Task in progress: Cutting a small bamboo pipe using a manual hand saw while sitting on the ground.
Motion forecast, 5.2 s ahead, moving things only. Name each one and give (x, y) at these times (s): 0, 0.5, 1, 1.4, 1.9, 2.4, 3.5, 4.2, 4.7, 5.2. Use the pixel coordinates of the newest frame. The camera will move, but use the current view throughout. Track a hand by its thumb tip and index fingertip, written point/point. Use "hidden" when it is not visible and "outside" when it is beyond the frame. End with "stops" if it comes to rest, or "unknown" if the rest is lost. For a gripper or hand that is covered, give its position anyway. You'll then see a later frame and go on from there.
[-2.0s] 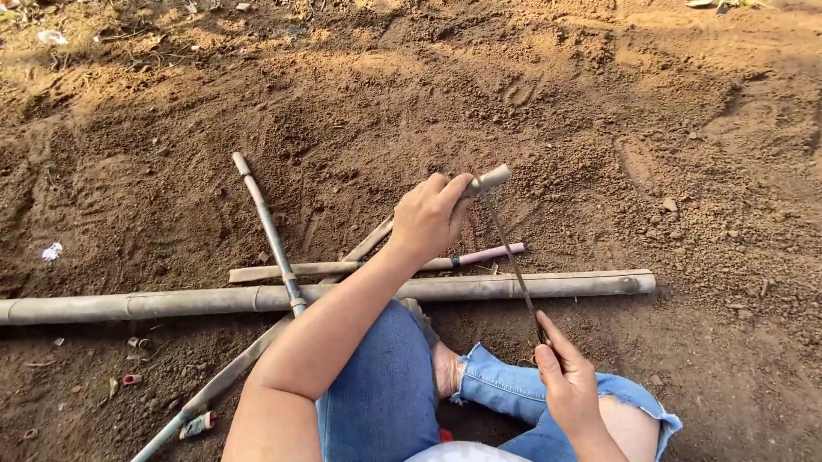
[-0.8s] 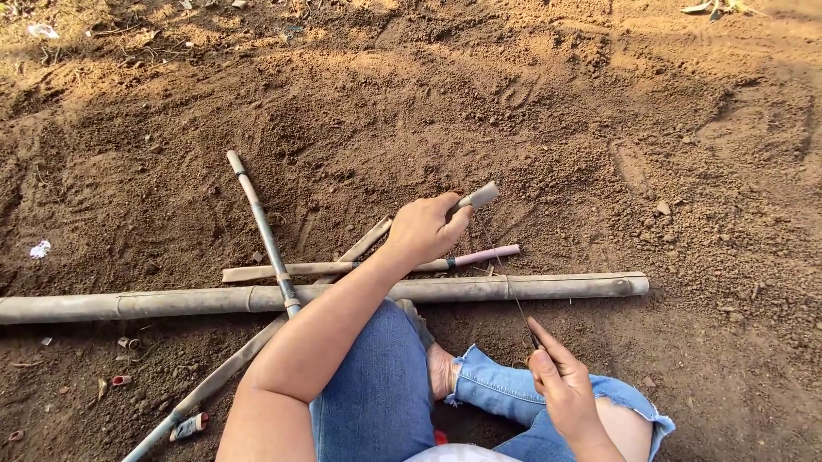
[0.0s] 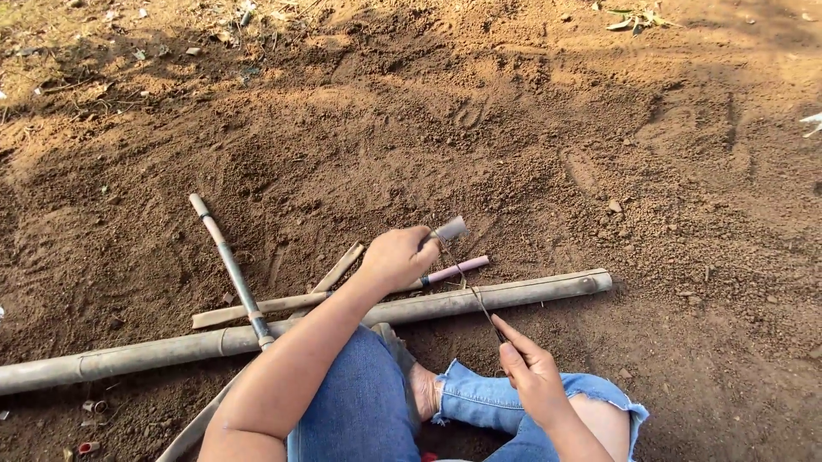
hand saw blade with black handle: (475, 293) (472, 296) (480, 292) (478, 294) (476, 291) (483, 292) (480, 282) (478, 283) (477, 276) (481, 283)
left hand: (430, 242)/(424, 252) (427, 254)/(418, 255) (438, 260)/(419, 263) (441, 258)/(424, 264) (441, 258)/(429, 265) (441, 253)/(430, 260) (433, 255)/(421, 262) (439, 254)/(426, 262) (437, 250)/(423, 257) (450, 266)/(439, 273)
right hand: (505, 348)/(496, 319) (504, 354)/(495, 325) (510, 352)/(499, 323) (509, 354)/(499, 325) (510, 355)/(500, 328) (517, 355)/(507, 330) (527, 361)/(515, 340) (519, 355)/(511, 334) (522, 351)/(513, 331) (519, 347)/(511, 326)

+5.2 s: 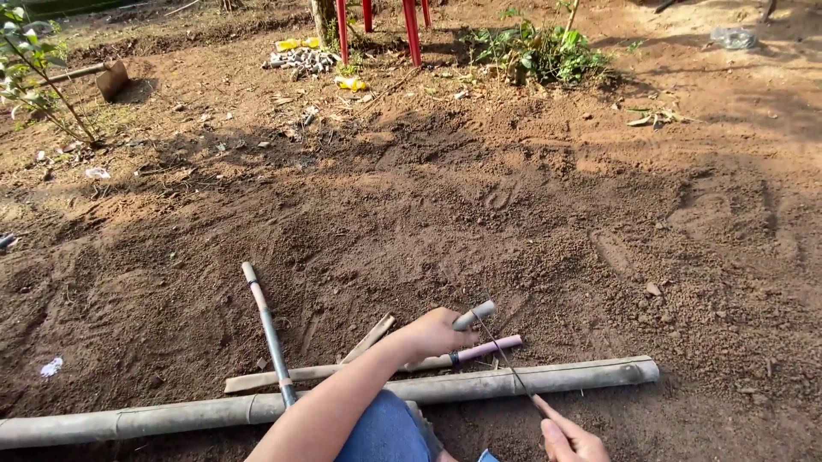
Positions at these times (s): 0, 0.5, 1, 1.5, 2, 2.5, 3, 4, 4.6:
short gray bamboo pipe: (467, 318) (483, 324) (453, 324) (447, 310) (463, 328) (458, 318) stops
hand saw blade with black handle: (503, 355) (514, 359) (491, 377) (482, 353) (478, 341) (483, 349) (486, 357) (475, 346) (477, 357)
left hand: (473, 335)/(461, 342) (476, 339)/(465, 343) (460, 336)/(439, 339) (450, 321)/(435, 331) (465, 345)/(448, 347) (461, 331)/(445, 336) (455, 325)/(441, 334) (461, 330)/(440, 333) (452, 317)/(441, 328)
right hand: (544, 427)/(535, 403) (540, 416)/(531, 396) (524, 433)/(516, 409) (527, 431)/(516, 409) (515, 417)/(506, 394) (512, 414)/(504, 388) (515, 421)/(508, 395) (514, 422)/(495, 409) (506, 432)/(494, 405)

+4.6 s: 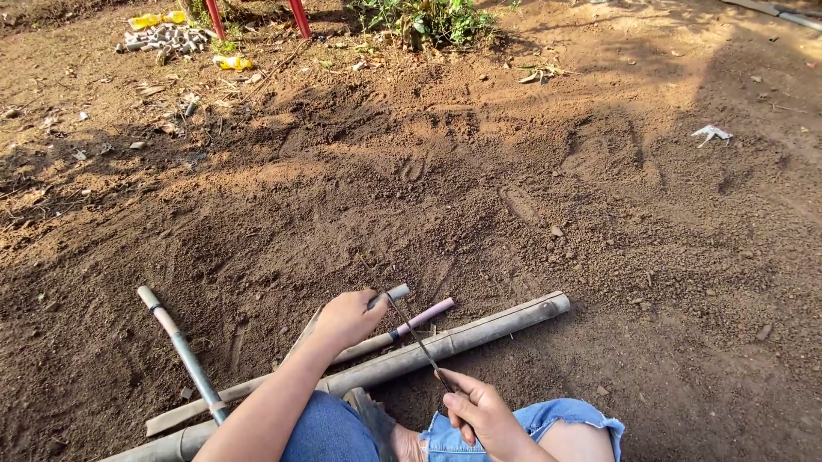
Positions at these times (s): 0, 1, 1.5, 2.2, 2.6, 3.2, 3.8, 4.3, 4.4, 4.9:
short gray bamboo pipe: (387, 296) (391, 294) (393, 297) (366, 300) (357, 289) (253, 334) (198, 366) (203, 357) (212, 360) (220, 358)
hand saw blade with black handle: (412, 334) (427, 332) (422, 330) (412, 327) (398, 335) (309, 353) (249, 373) (245, 362) stops
left hand: (381, 301)/(374, 314) (388, 298)/(374, 312) (388, 299)/(374, 317) (365, 303)/(354, 314) (353, 293)/(345, 307) (252, 342)/(248, 348) (193, 376)/(201, 382) (200, 367)/(205, 373) (204, 367)/(208, 374) (213, 366)/(214, 373)
right hand: (449, 398)/(436, 375) (465, 396)/(450, 368) (466, 399)/(448, 371) (453, 406)/(447, 373) (449, 407)/(440, 382) (375, 392)/(359, 376) (324, 401)/(303, 392) (319, 391)/(296, 379) (319, 392)/(297, 380) (305, 386)/(284, 374)

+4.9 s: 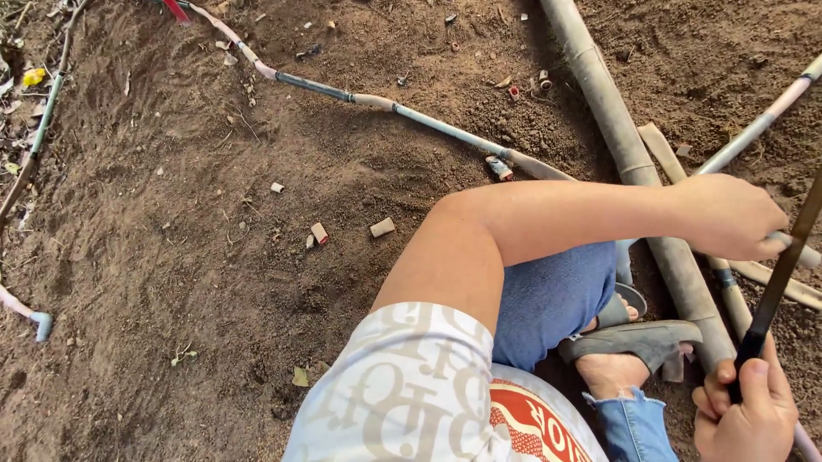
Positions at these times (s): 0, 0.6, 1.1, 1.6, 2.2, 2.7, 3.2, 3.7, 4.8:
short gray bamboo pipe: (783, 244) (746, 266) (808, 376) (760, 439) (724, 437) (738, 437) (766, 433) outside outside
hand saw blade with black handle: (782, 272) (762, 299) outside outside outside outside outside outside outside
left hand: (774, 241)/(746, 238) (723, 271)/(742, 258) (791, 365)/(795, 357) (741, 433)/(766, 443) (699, 416)/(716, 420) (712, 418)/(720, 413) (734, 415)/(739, 409) outside outside
right hand: (758, 362)/(763, 326) (728, 403)/(741, 371) outside outside outside outside outside outside outside

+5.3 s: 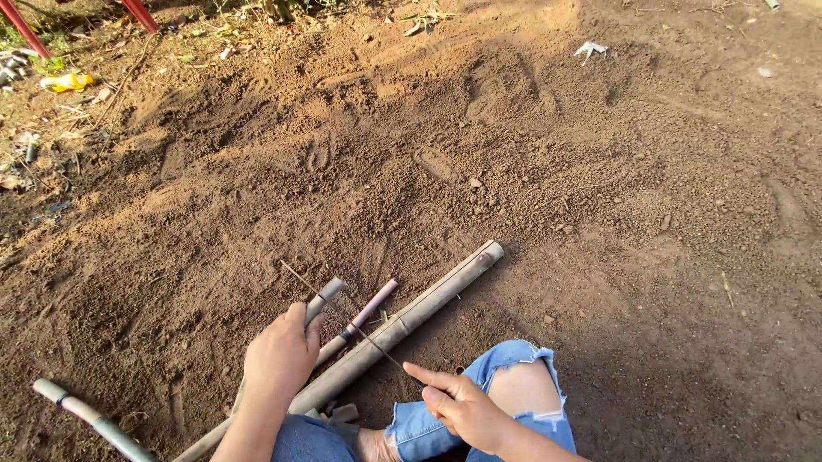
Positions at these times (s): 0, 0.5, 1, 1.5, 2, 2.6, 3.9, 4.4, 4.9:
short gray bamboo pipe: (317, 303) (319, 304) (316, 300) (310, 301) (339, 321) (313, 310) (314, 291) (307, 286) (319, 293)
hand saw blade with black handle: (356, 327) (354, 328) (368, 340) (356, 331) (363, 329) (355, 336) (383, 325) (383, 320) (398, 315)
left hand: (318, 316)/(301, 330) (321, 320)/(304, 333) (319, 313)/(302, 333) (316, 313)/(299, 339) (329, 324)/(313, 340) (315, 323)/(298, 336) (318, 300)/(303, 306) (310, 300)/(299, 298) (319, 303)/(313, 299)
right hand: (425, 394)/(406, 369) (426, 394)/(405, 370) (430, 403)/(410, 380) (433, 399)/(412, 375) (439, 395)/(419, 371) (429, 403)/(410, 378) (452, 395)/(431, 373) (456, 394)/(435, 374) (460, 389)/(436, 376)

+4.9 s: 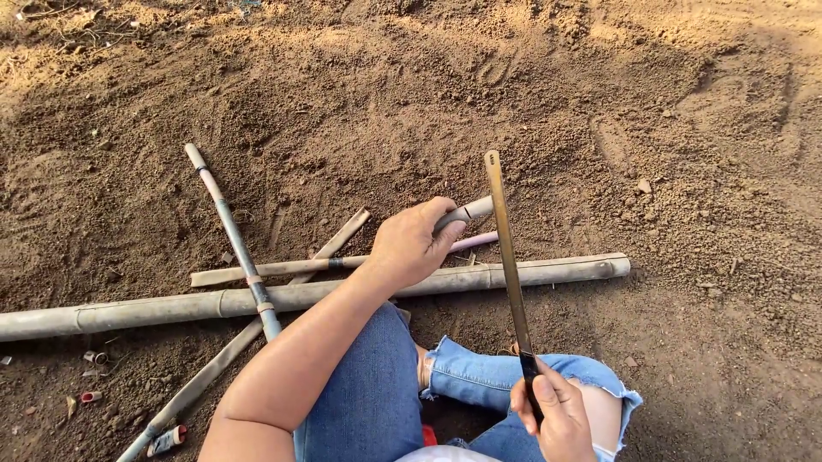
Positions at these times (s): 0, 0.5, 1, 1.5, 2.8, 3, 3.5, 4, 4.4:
short gray bamboo pipe: (460, 216) (469, 222) (469, 226) (465, 223) (474, 245) (460, 235) (470, 245) (466, 241) (461, 235)
hand saw blade with black handle: (511, 276) (498, 275) (493, 279) (489, 278) (480, 269) (470, 271) (476, 263) (476, 276) (471, 271)
left hand: (457, 225)/(450, 218) (461, 226)/(453, 229) (462, 232)/(445, 238) (459, 229)/(443, 238) (467, 250)/(449, 255) (459, 242)/(441, 252) (464, 250)/(448, 253) (460, 247)/(445, 253) (458, 244)/(441, 252)
right hand: (539, 378)/(517, 351) (531, 376)/(516, 346) (527, 371)/(512, 342) (524, 374)/(512, 342) (511, 366)/(501, 333) (511, 367)/(498, 337) (507, 354)/(497, 320) stops

